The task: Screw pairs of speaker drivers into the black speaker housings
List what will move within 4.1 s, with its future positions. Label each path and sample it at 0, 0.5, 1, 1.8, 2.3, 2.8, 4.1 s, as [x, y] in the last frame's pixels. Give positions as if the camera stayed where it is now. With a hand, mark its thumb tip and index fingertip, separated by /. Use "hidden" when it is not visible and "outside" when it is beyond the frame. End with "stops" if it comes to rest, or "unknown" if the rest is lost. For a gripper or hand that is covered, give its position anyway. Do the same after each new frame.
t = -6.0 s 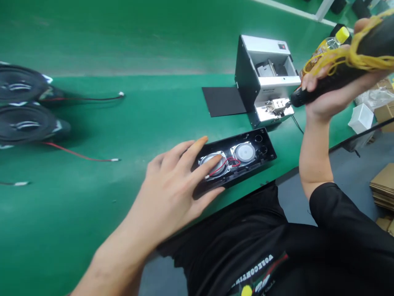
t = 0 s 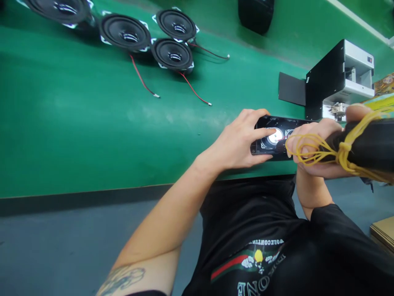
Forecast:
black electric screwdriver with yellow cord: [354, 146] [345, 149] [337, 152] [348, 140] [331, 147] [316, 137] [345, 132]
black speaker housing with two drivers: [283, 136] [283, 136] [282, 137] [284, 142] [272, 14] outside outside
left hand: [269, 154]/[276, 133] [270, 155]/[278, 133] [272, 156]/[279, 135] [258, 161]/[272, 136] [239, 59]/[225, 59] [257, 19]/[243, 5] [202, 37]/[205, 34]

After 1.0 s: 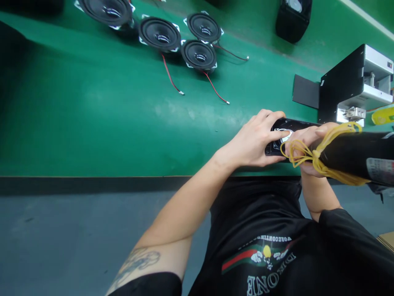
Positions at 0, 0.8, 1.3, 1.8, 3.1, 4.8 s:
black electric screwdriver with yellow cord: [348, 156] [366, 145] [342, 150] [328, 139] [366, 135] hidden
black speaker housing with two drivers: [292, 138] [296, 143] [289, 27] outside outside outside
black speaker housing: hidden outside outside outside outside [276, 124]
left hand: [283, 156]/[291, 135] [270, 160]/[285, 136] [259, 61]/[246, 60] [276, 23]/[263, 10] [232, 40]/[233, 38] outside
right hand: [324, 162]/[304, 137] outside [347, 143]/[350, 141] [337, 134]/[343, 131] outside outside

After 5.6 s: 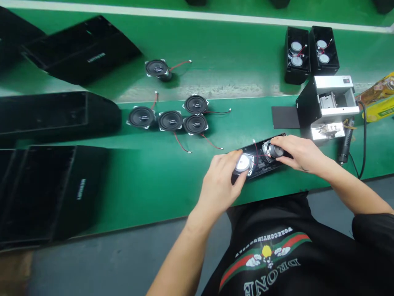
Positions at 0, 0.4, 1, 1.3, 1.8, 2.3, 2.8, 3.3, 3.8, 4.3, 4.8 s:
black speaker housing: [83, 51] [83, 51] [83, 51] [83, 51] [83, 51] [83, 51] [137, 38] [72, 54] [104, 189] [156, 170] [156, 170]
round speaker driver with wire: [158, 68] [158, 68] [158, 68] [158, 68] [158, 68] [158, 68] [158, 68] [158, 68] [212, 68] [224, 127] [227, 126]
left hand: [244, 168]/[245, 150] [249, 166]/[248, 155] [244, 169]/[243, 159] [245, 172]/[244, 161] [245, 173]/[244, 161] [244, 173]/[245, 157] [165, 51]/[152, 45] [112, 91]/[108, 84] [127, 197]/[128, 188] [157, 195]/[137, 178] [257, 172]/[254, 151]
right hand: [277, 157]/[269, 144] [269, 161]/[263, 149] [270, 161]/[262, 148] [271, 161]/[263, 149] [270, 161]/[262, 150] [270, 162]/[262, 149] [283, 148]/[274, 146] [222, 84]/[212, 74] [217, 82]/[215, 69] [236, 133]/[218, 123] [317, 126]/[306, 120]

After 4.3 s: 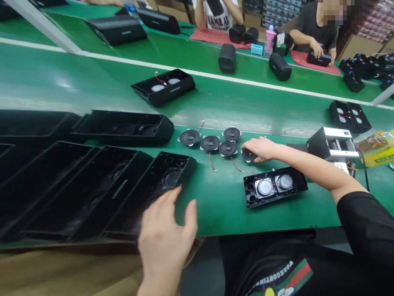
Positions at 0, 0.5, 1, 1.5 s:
black electric screwdriver with yellow cord: [349, 176] [350, 177] [350, 179] outside
black speaker housing: [275, 186] [277, 183] [280, 191] [286, 189]
round speaker driver with wire: [264, 187] [268, 185] [274, 193] [279, 187]
round speaker driver with wire: [284, 182] [284, 182] [284, 182] [294, 189]
left hand: [191, 203]/[185, 184] [272, 197]/[272, 176] [279, 198]/[281, 183] [285, 203]/[292, 189]
right hand: [256, 160]/[244, 150] [327, 160]/[318, 155] [343, 167]/[347, 168] outside

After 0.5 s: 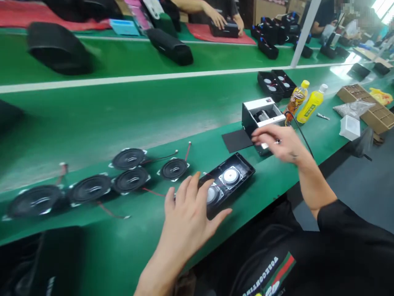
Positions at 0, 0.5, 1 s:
black electric screwdriver with yellow cord: [290, 141] [293, 142] [309, 126]
black speaker housing: [222, 186] [226, 193] [232, 187]
round speaker driver with wire: [212, 194] [221, 198] [225, 189]
round speaker driver with wire: [231, 176] [231, 176] [245, 180]
left hand: [223, 203]/[212, 182] [229, 199]/[225, 184] [239, 200]/[240, 182]
right hand: [257, 137]/[249, 136] [286, 134]/[290, 133] [335, 104]/[314, 103]

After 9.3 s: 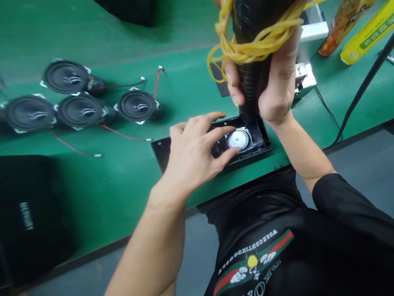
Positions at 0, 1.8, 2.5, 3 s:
black electric screwdriver with yellow cord: [255, 45] outside outside hidden
left hand: [239, 146]/[234, 131] [217, 138]/[223, 138] [238, 164]/[235, 138] [231, 167]/[239, 144]

